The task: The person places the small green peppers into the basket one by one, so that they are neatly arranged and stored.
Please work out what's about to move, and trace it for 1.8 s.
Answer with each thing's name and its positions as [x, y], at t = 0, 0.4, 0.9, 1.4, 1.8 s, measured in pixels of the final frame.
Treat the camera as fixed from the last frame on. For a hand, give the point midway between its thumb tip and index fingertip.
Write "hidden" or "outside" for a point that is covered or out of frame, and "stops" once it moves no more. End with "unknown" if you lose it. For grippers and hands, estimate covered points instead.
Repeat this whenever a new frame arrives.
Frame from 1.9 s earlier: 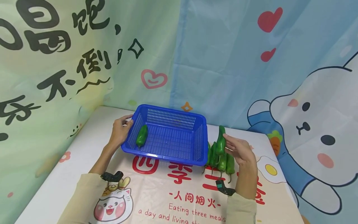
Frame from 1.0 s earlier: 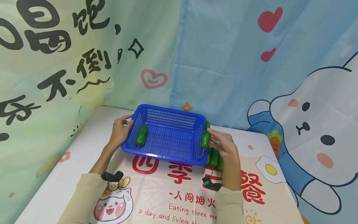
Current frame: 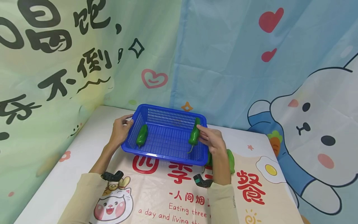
dark green pepper: [195, 133] [190, 132] [180, 132] [173, 133] hidden
right hand: [203, 127] [197, 126] [187, 126] [179, 126] unknown

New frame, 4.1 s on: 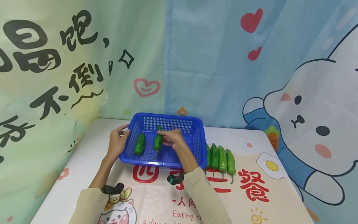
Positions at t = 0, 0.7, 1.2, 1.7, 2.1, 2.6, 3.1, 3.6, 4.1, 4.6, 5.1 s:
dark green pepper: [158, 139] [156, 140] [154, 140] [152, 141] [149, 143] [149, 146] stops
right hand: [166, 132] [163, 132] [162, 131] [159, 133] [157, 134] [157, 137] [157, 139] [157, 138] [158, 138] [162, 134] [171, 131]

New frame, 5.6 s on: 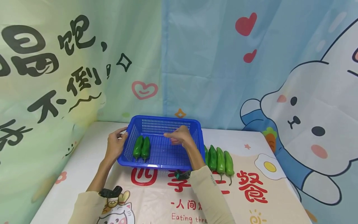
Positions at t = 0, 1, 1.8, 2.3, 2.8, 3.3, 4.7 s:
right hand: [174, 133] [195, 129] [219, 135] [231, 141] [235, 147] [237, 153] [234, 158]

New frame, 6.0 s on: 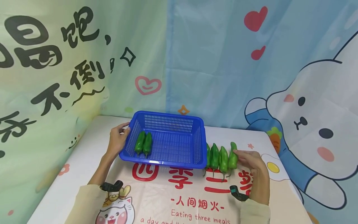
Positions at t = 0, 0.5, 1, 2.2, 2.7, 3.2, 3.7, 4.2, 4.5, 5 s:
light green pepper: [233, 157] [226, 150] [220, 145] [188, 132] [178, 134] [172, 135] [169, 136] [166, 137] [164, 139] [162, 140]
right hand: [239, 150] [231, 143] [224, 138] [194, 127] [185, 128] [178, 129] [175, 130] [172, 131] [171, 132] [169, 133]

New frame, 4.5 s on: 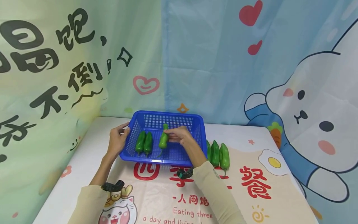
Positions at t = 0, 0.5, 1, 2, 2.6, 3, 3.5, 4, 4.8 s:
light green pepper: [164, 138] [162, 139] [160, 140] [156, 144] stops
right hand: [170, 130] [169, 132] [168, 133] [166, 135] [165, 135] [165, 135] [169, 134] [173, 132] [190, 128]

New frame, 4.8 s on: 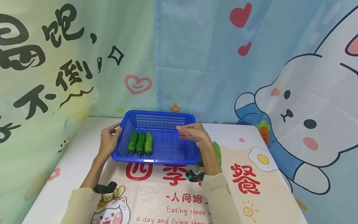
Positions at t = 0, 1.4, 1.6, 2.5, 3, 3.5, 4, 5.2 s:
right hand: [183, 127] [224, 141] [225, 143] [225, 150] [221, 151] [221, 151] [222, 151] [225, 145]

